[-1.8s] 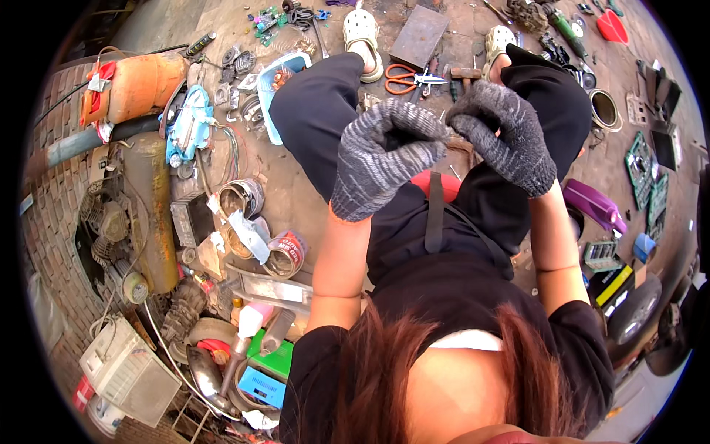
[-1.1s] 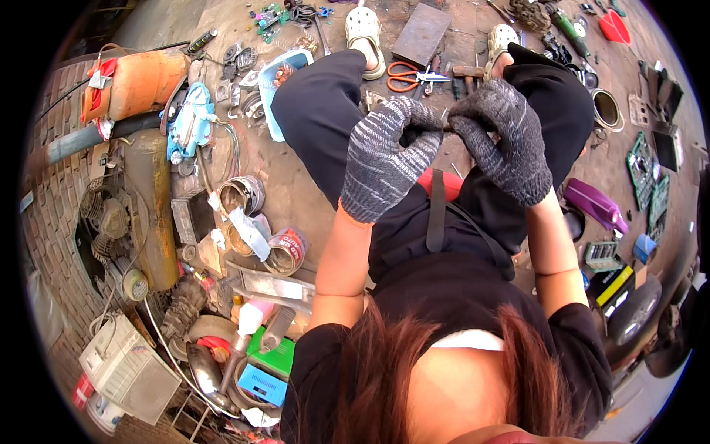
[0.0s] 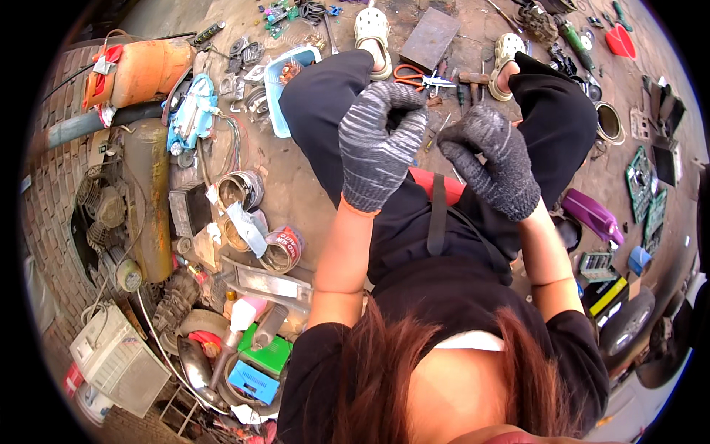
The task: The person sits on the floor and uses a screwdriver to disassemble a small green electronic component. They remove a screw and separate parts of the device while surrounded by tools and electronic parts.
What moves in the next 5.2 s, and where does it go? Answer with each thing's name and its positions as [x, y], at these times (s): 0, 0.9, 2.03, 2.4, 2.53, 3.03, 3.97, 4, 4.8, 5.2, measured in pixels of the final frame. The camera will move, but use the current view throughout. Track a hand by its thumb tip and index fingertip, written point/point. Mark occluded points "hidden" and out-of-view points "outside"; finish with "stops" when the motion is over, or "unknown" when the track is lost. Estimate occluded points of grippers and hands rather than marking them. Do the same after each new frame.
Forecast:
small copper wire bundle: [430, 103] [455, 134] [446, 116] [453, 124] [449, 122] [458, 117] [446, 110] [442, 105] [467, 144] [459, 141]
left hand: [421, 116]/[416, 103] [435, 132]/[434, 118] [434, 128]/[430, 113] [435, 135]/[428, 116] [431, 131]/[425, 113] [435, 124]/[438, 101] [430, 129]/[424, 106] [426, 124]/[420, 103] [442, 142]/[438, 123] [434, 136]/[432, 120]
right hand: [450, 143]/[452, 129] [462, 119]/[463, 104] [462, 143]/[462, 130] [463, 141]/[458, 101] [459, 144]/[455, 103] [466, 130]/[467, 109] [460, 136]/[454, 121] [458, 142]/[452, 130] [466, 121]/[464, 105] [468, 118]/[469, 103]

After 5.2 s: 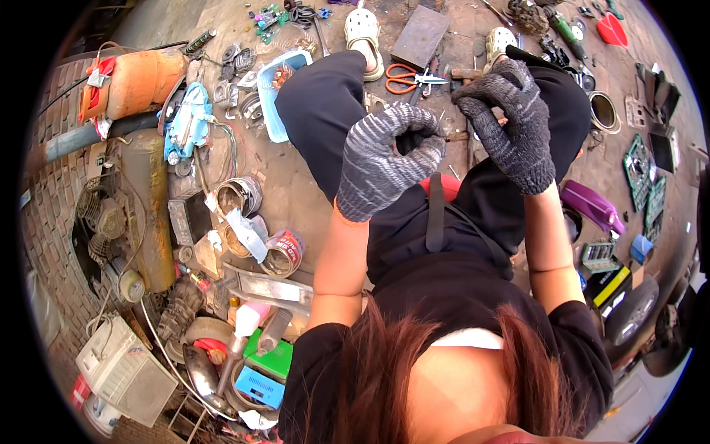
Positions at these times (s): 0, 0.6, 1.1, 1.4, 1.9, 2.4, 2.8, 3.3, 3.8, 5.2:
small copper wire bundle: [453, 137] [433, 125] [439, 130] [442, 129] [447, 136] [448, 141] [445, 139] [445, 138] [444, 137] [451, 138]
right hand: [460, 113]/[460, 99] [445, 141]/[445, 126] [448, 137]/[446, 120] [458, 126]/[457, 109] [459, 123]/[456, 103] [459, 123]/[455, 105] [456, 127]/[454, 111] [454, 123]/[450, 108] [450, 137]/[446, 119] [462, 129]/[460, 110]

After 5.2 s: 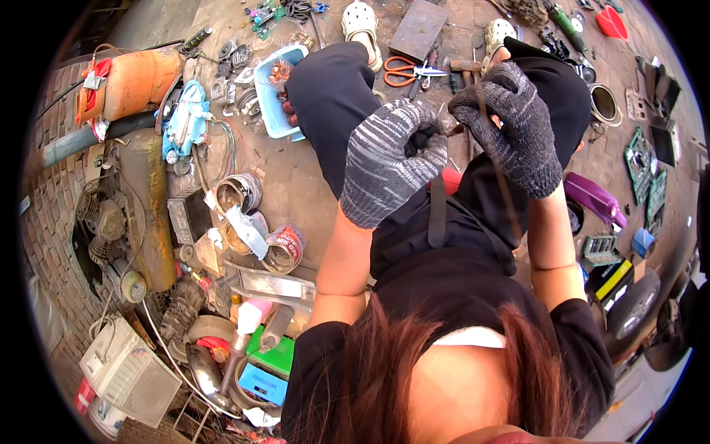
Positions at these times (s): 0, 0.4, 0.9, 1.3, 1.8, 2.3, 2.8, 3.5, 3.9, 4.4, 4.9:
small copper wire bundle: [453, 130] [437, 114] [440, 118] [433, 113] [438, 119] [450, 130] [450, 128] [420, 97] [438, 109] [413, 112] [418, 114]
left hand: [431, 139]/[429, 121] [424, 131]/[419, 113] [423, 132]/[420, 117] [416, 125]/[413, 109] [422, 133]/[418, 115] [428, 137]/[427, 120] [429, 133]/[426, 111] [410, 113]/[403, 95] [420, 121]/[414, 103] [386, 103]/[385, 89] [405, 102]/[399, 84]
right hand: [465, 120]/[462, 101] [462, 127]/[456, 109] [465, 133]/[460, 116] [460, 139]/[453, 120] [462, 132]/[458, 114] [467, 113]/[466, 96] [467, 109]/[466, 92] [452, 154]/[446, 135] [450, 130]/[447, 115] [437, 120]/[437, 107] [452, 136]/[455, 124]

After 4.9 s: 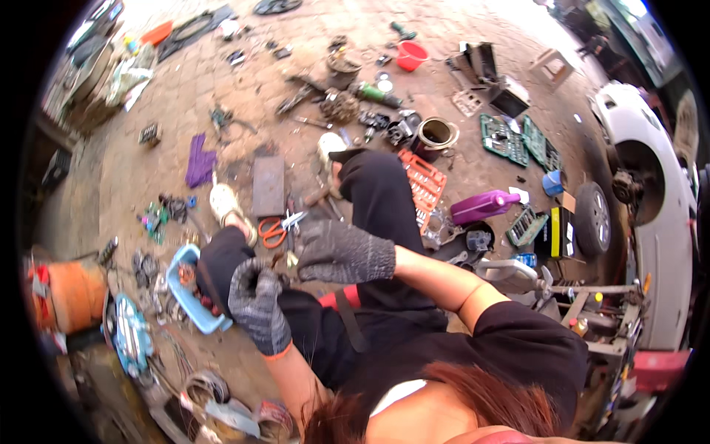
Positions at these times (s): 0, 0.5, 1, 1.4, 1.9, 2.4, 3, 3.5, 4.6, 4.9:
small copper wire bundle: [280, 277] [286, 260] [299, 262] [293, 265] [295, 268] [312, 274] [297, 277] [296, 274] [296, 271] [304, 267]
left hand: [268, 273]/[257, 262] [285, 274]/[274, 267] [295, 276]/[285, 265] [292, 279]/[280, 269] [294, 280]/[285, 272] [304, 286]/[293, 275] [285, 293]/[277, 281] [290, 288]/[278, 279] [291, 283]/[285, 277] [290, 285]/[283, 274]
right hand: [308, 278]/[307, 267] [323, 271]/[312, 261] [321, 266]/[310, 254] [323, 276]/[313, 265] [323, 269]/[312, 258] [322, 261]/[312, 250] [319, 276]/[307, 268] [323, 286]/[312, 278] [323, 276]/[311, 264] [315, 274]/[299, 257]

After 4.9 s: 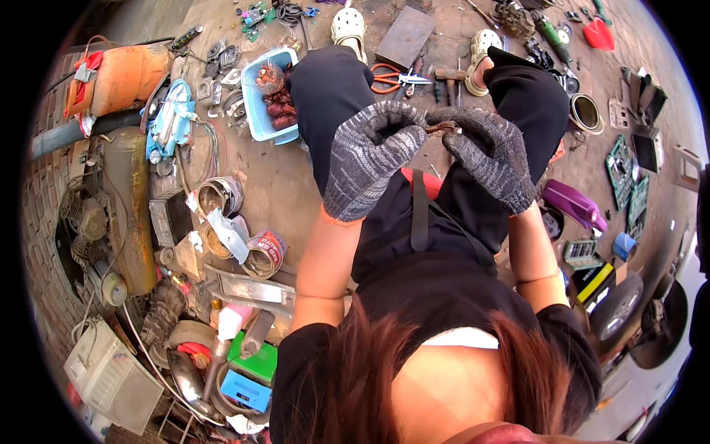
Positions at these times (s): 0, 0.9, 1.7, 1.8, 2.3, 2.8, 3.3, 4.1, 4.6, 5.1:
small copper wire bundle: [440, 128] [443, 121] [434, 109] [441, 116] [431, 117] [421, 116] [437, 130] [430, 124] [441, 139] [424, 125]
left hand: [415, 134]/[413, 119] [431, 135]/[425, 125] [425, 120]/[420, 107] [424, 125]/[422, 110] [416, 126]/[417, 111] [404, 125]/[405, 112] [413, 134]/[417, 118] [409, 134]/[411, 117] [414, 142]/[414, 121] [403, 132]/[399, 112]
right hand: [446, 142]/[440, 115] [454, 123]/[452, 115] [457, 130]/[455, 115] [463, 119]/[460, 104] [462, 120]/[457, 112] [449, 141]/[442, 122] [457, 131]/[447, 111] [450, 131]/[445, 114] [450, 115]/[444, 98] [436, 147]/[430, 129]

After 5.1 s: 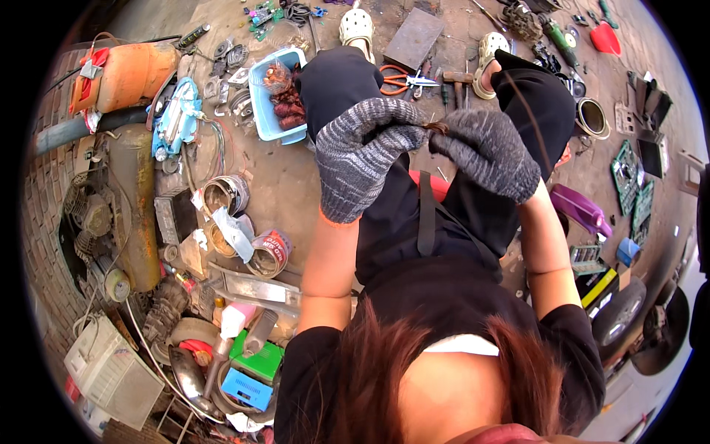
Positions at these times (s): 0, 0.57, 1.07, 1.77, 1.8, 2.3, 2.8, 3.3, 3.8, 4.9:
small copper wire bundle: [434, 128] [444, 132] [442, 143] [444, 140] [439, 134] [430, 121] [440, 143] [448, 152] [434, 131] [446, 155]
left hand: [413, 135]/[410, 115] [419, 137]/[419, 122] [417, 148]/[417, 126] [421, 141]/[422, 121] [417, 136]/[417, 116] [406, 130]/[407, 114] [417, 149]/[420, 131] [419, 155]/[417, 130] [412, 144]/[407, 122] [418, 158]/[412, 135]
right hand: [446, 151]/[440, 132] [459, 144]/[455, 125] [457, 134]/[450, 117] [460, 137]/[453, 118] [454, 146]/[447, 128] [444, 175]/[437, 157] [457, 150]/[451, 130] [458, 133]/[452, 113] [449, 172]/[441, 153] [458, 148]/[448, 131]

